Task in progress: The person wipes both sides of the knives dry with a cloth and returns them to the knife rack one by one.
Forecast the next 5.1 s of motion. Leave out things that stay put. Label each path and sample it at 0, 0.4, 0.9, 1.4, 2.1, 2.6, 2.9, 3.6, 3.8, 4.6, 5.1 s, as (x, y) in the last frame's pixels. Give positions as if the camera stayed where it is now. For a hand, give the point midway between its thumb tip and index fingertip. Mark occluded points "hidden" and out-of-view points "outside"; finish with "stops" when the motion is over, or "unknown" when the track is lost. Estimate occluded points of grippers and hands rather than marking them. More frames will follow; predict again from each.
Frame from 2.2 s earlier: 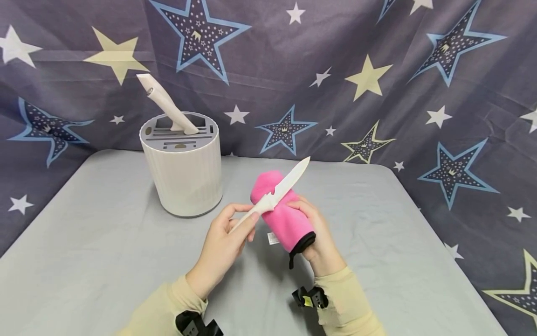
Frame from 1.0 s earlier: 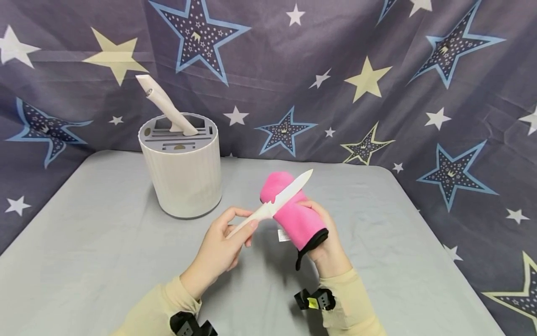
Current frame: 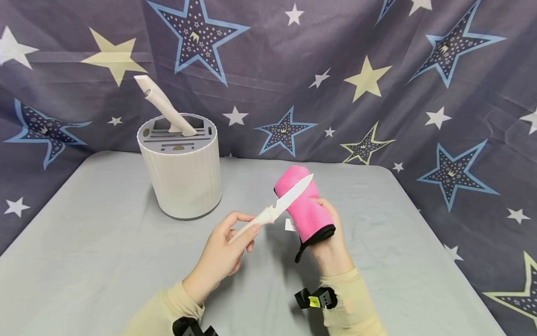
small pale pink knife: (273, 212) (272, 208) (271, 207) (273, 209) (276, 213) (276, 216) (276, 216) (273, 217) (270, 215) (260, 207) (264, 208)
pink cloth with black trim: (305, 208) (297, 211) (290, 214) (296, 213) (308, 207) (315, 203) (320, 202) (326, 200) (333, 198) (319, 199) (295, 205)
right hand: (303, 201) (295, 204) (287, 204) (292, 202) (306, 198) (314, 196) (318, 195) (324, 193) (329, 192) (316, 190) (294, 191)

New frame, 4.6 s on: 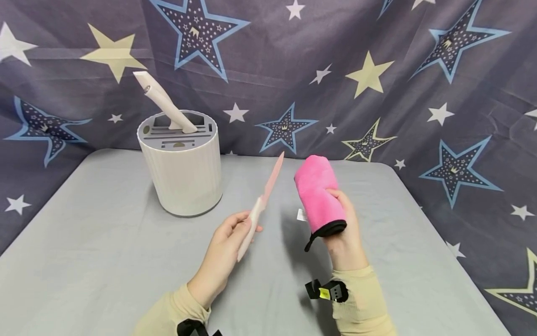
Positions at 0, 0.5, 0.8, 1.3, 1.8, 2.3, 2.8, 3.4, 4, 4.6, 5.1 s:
small pale pink knife: (261, 204) (265, 205) (268, 208) (259, 204) (247, 194) (248, 198) (259, 206) (261, 211) (252, 200) (253, 202) (254, 204)
pink cloth with black trim: (321, 196) (297, 202) (286, 207) (278, 215) (270, 225) (272, 225) (278, 219) (279, 216) (274, 223) (278, 220) (283, 217)
left hand: (248, 216) (259, 222) (262, 224) (257, 221) (246, 210) (248, 213) (259, 224) (261, 228) (252, 217) stops
right hand: (318, 188) (295, 189) (283, 193) (270, 202) (261, 210) (262, 208) (270, 203) (271, 202) (266, 207) (272, 203) (277, 200)

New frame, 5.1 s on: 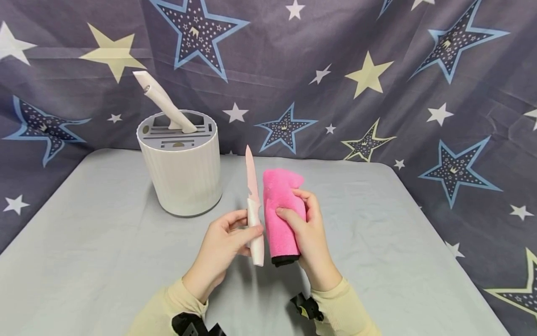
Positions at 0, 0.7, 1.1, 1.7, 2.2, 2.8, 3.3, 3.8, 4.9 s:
small pale pink knife: (253, 204) (252, 207) (255, 208) (263, 213) (261, 214) (255, 205) (249, 196) (248, 195) (265, 214)
pink cloth with black trim: (283, 217) (282, 217) (283, 217) (283, 215) (280, 217) (275, 223) (274, 230) (274, 233) (282, 223)
left hand: (254, 220) (250, 218) (251, 218) (256, 222) (256, 224) (250, 215) (245, 204) (245, 203) (259, 225)
right hand: (277, 200) (275, 201) (276, 201) (276, 200) (271, 203) (266, 209) (265, 217) (265, 218) (274, 207)

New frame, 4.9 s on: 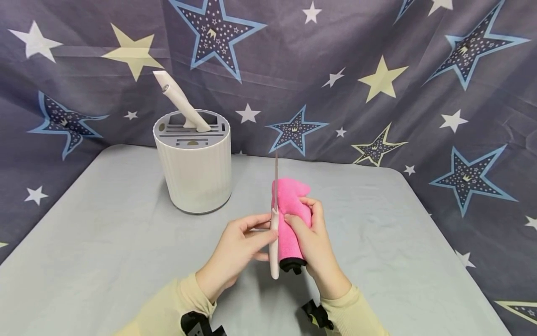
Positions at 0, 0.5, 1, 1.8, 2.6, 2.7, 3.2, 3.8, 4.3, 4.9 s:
small pale pink knife: (275, 214) (275, 216) (272, 206) (246, 185) (215, 163) (210, 161) (173, 131) (129, 118) (123, 116) (137, 109)
pink cloth with black trim: (292, 224) (294, 221) (298, 222) (330, 221) (338, 227) (337, 228) (333, 237) stops
left hand: (270, 224) (269, 225) (265, 220) (235, 200) (206, 174) (200, 170) (156, 137) (107, 122) (97, 118) (119, 107)
right hand: (285, 207) (285, 205) (290, 205) (319, 204) (325, 212) (324, 214) (317, 224) stops

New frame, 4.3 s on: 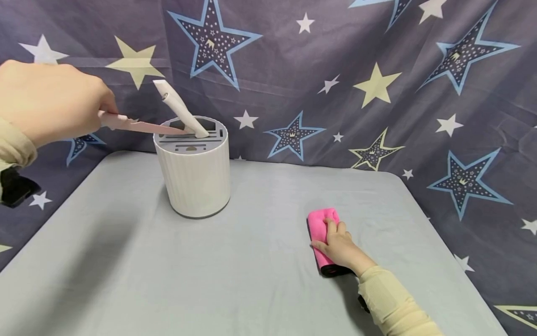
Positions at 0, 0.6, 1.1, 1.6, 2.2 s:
small pale pink knife: (124, 122) (138, 115) (163, 123) (173, 131) (177, 134)
left hand: (100, 125) (120, 114) (152, 117) (166, 129) (165, 131)
right hand: (311, 229) (312, 229) (314, 229) (326, 225) (324, 221)

